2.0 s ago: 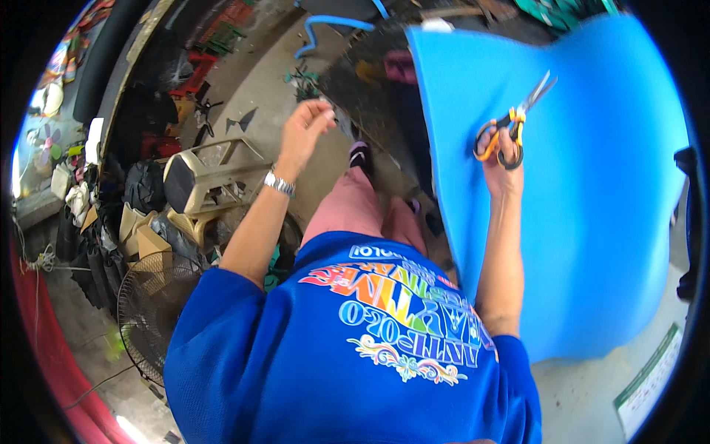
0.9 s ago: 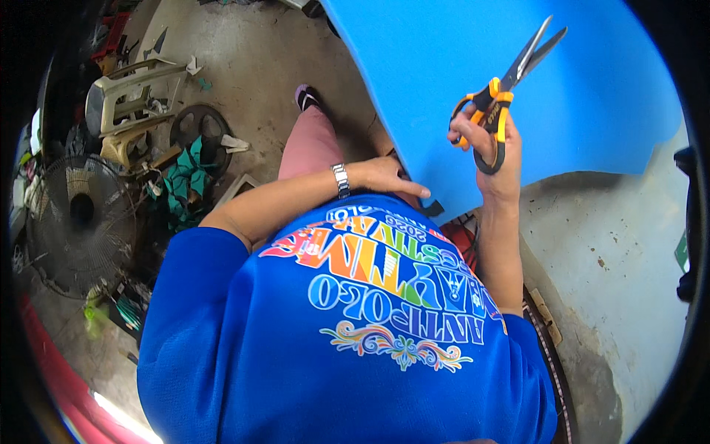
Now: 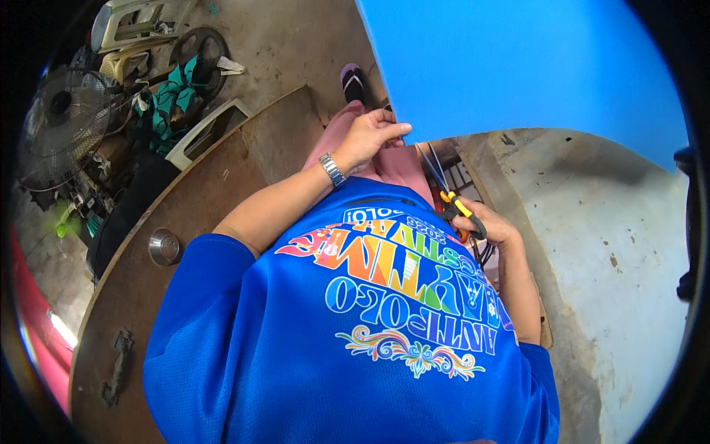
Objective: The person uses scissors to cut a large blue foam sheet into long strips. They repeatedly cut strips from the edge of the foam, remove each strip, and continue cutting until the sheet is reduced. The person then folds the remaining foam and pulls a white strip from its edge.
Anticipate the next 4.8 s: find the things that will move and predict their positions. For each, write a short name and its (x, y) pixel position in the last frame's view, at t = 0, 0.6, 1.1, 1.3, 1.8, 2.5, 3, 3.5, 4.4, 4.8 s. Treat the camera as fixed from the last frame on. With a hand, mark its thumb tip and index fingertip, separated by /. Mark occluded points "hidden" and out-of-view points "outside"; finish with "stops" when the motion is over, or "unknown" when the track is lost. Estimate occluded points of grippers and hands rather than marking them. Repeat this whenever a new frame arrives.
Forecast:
orange and black scissors: (450, 196) (428, 174) (429, 162) (431, 157) (427, 150) (427, 131) (417, 120) (420, 103) (396, 69) (389, 67)
large blue foam sheet: (527, 62) (517, 74) (516, 63) (514, 58) (508, 53) (508, 42) (506, 30) (506, 16) outside outside
long blue foam strip: hidden hidden hidden hidden hidden hidden (398, 116) (402, 101) (383, 87) (377, 82)
left hand: (406, 126)/(404, 122) (405, 134)/(401, 131) (409, 128)/(406, 123) (414, 126)/(385, 79) (412, 125)/(390, 67) (412, 115)/(390, 55) (401, 93)/(376, 36) (394, 63)/(363, 15) (373, 40)/outside (366, 24)/outside
right hand: (450, 224)/(446, 214) (421, 200)/(424, 189) (419, 187)/(427, 184) (421, 182)/(429, 181) (418, 181)/(426, 170) (419, 155)/(424, 152) (412, 141)/(417, 147) (406, 127)/(418, 130) (389, 86)/(398, 98) (376, 88)/(388, 95)

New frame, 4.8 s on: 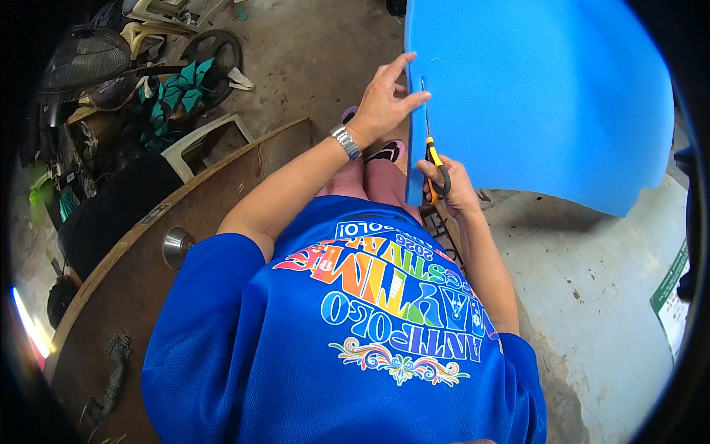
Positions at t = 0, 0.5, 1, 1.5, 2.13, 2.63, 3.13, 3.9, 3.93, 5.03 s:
orange and black scissors: (430, 144) (427, 126) (420, 103) (424, 84) (426, 69) (428, 49) (431, 70) (429, 46) (429, 46) (438, 18)
large blue foam sheet: (541, 97) (541, 88) (540, 79) (544, 76) (547, 70) (546, 69) (545, 68) (537, 53) (537, 54) (544, 32)
long blue foam strip: (417, 155) (414, 152) (410, 145) (413, 139) (408, 129) (412, 113) (409, 115) (397, 95) (396, 94) (409, 72)
left hand: (424, 101)/(413, 53) (420, 93)/(409, 47) (414, 82)/(405, 39) (415, 65)/(410, 21) (418, 49)/(413, 8) (415, 23)/outside (424, 26)/outside (423, 25)/outside (424, 26)/outside outside
right hand: (417, 161)/(420, 169) (414, 143)/(419, 157) (409, 117)/(410, 132) (417, 94)/(415, 116) (417, 76)/(414, 101) (420, 58)/(409, 83) (420, 75)/(420, 94) (414, 57)/(417, 75) (415, 56)/(418, 74) (423, 25)/(422, 43)

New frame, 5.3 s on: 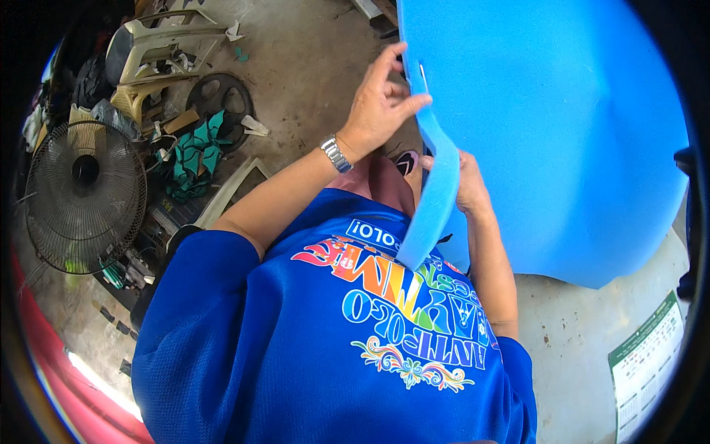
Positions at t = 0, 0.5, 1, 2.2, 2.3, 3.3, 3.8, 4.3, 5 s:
orange and black scissors: (425, 81) (438, 84) (450, 100) (445, 97) (443, 85) (446, 96) (449, 83) (451, 72) (466, 56)
large blue foam sheet: (549, 138) (568, 135) (578, 124) (572, 102) (569, 85) (575, 92) (583, 89) (587, 86) (603, 82)
long blue foam strip: (427, 228) (434, 227) (417, 220) (532, 243) (547, 231) (554, 290) (539, 297) (545, 301) (551, 299)
left hand: (423, 98)/(401, 41) (436, 93)/(414, 32) (439, 77)/(428, 15) (429, 42)/outside (428, 44)/outside (432, 33)/outside (440, 13)/outside (444, 15)/outside outside
right hand: (422, 160)/(424, 161) (433, 144)/(430, 140) (445, 121)/(436, 131) (434, 98)/(438, 114) (430, 92)/(435, 104) (435, 97)/(438, 113) (438, 85)/(440, 98) (440, 76)/(437, 87) (451, 55)/(456, 79)

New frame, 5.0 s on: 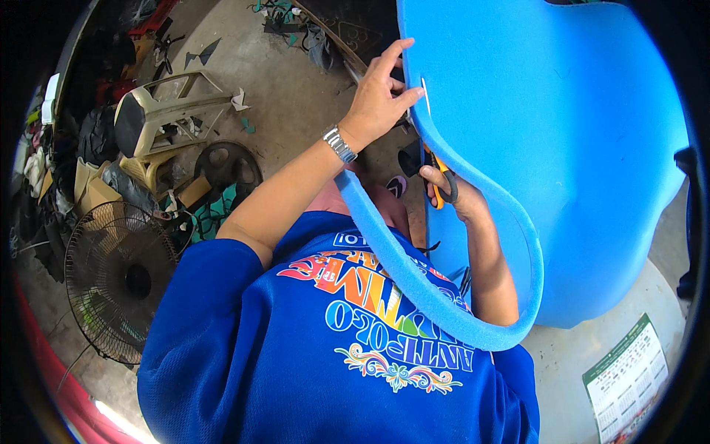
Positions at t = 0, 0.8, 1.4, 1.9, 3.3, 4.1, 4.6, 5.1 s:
orange and black scissors: (434, 161) (447, 143) (441, 124) (434, 116) (413, 70) (402, 30) (417, 50) (414, 37)
large blue foam sheet: (549, 159) (556, 163) (547, 163) (549, 152) (534, 121) (531, 111) (537, 114) (537, 114)
long blue foam strip: (505, 337) (535, 329) (545, 308) (569, 241) (570, 155) (572, 104) (487, 50) outside
left hand: (421, 100)/(408, 46) (433, 102)/(426, 45) (428, 86)/(415, 29) (421, 56)/(405, 5) (398, 25)/outside (391, 27)/outside outside unknown
right hand: (421, 167)/(428, 179) (440, 145)/(436, 157) (430, 127)/(433, 141) (421, 117)/(426, 123) (399, 77)/(405, 85) (388, 44)/(396, 58) (401, 62)/(409, 65) (396, 56)/(413, 61)

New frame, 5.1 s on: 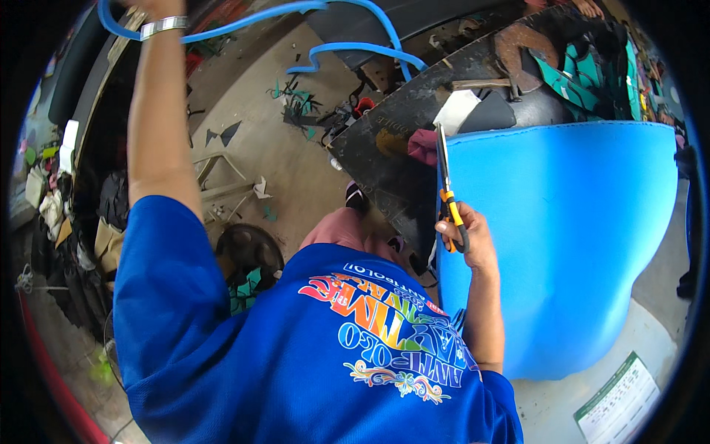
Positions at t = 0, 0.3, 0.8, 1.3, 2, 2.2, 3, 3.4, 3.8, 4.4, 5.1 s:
orange and black scissors: (447, 196) (441, 205) (422, 183) (446, 248) (441, 282) (451, 288) (468, 363) (460, 363) (459, 359) stops
large blue foam sheet: (552, 239) (552, 239) (552, 239) (552, 239) (552, 239) (552, 239) (552, 239) (503, 307) (505, 301) (507, 302) (509, 295)
long blue foam strip: (261, 16) outside outside outside outside outside hidden hidden hidden hidden hidden
right hand: (432, 223)/(446, 222) (425, 230)/(442, 232) (405, 208)/(424, 209) (425, 282)/(430, 252) (423, 302)/(429, 293) (431, 307)/(437, 298) (463, 378)/(462, 367) (460, 373)/(457, 366) (460, 371)/(454, 362) (455, 369)/(449, 355) (452, 368)/(455, 364)

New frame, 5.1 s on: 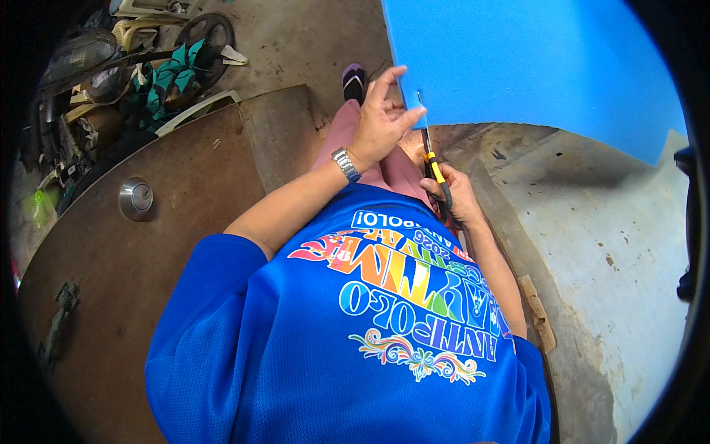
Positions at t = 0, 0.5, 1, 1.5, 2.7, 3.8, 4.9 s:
orange and black scissors: (432, 159) (432, 137) (432, 119) (435, 104) (431, 54) (427, 14) outside
large blue foam sheet: (535, 62) (539, 56) (546, 52) (552, 51) (562, 43) (561, 45) (562, 52)
left hand: (419, 113)/(406, 71) (422, 109)/(407, 61) (419, 94)/(400, 44) (417, 79)/(403, 28) (421, 34)/outside outside outside
right hand: (418, 181)/(428, 183) (420, 160)/(426, 164) (419, 137)/(425, 150) (424, 121)/(428, 136) (423, 68)/(430, 89) (416, 21)/(420, 47) (426, 5)/(431, 31)

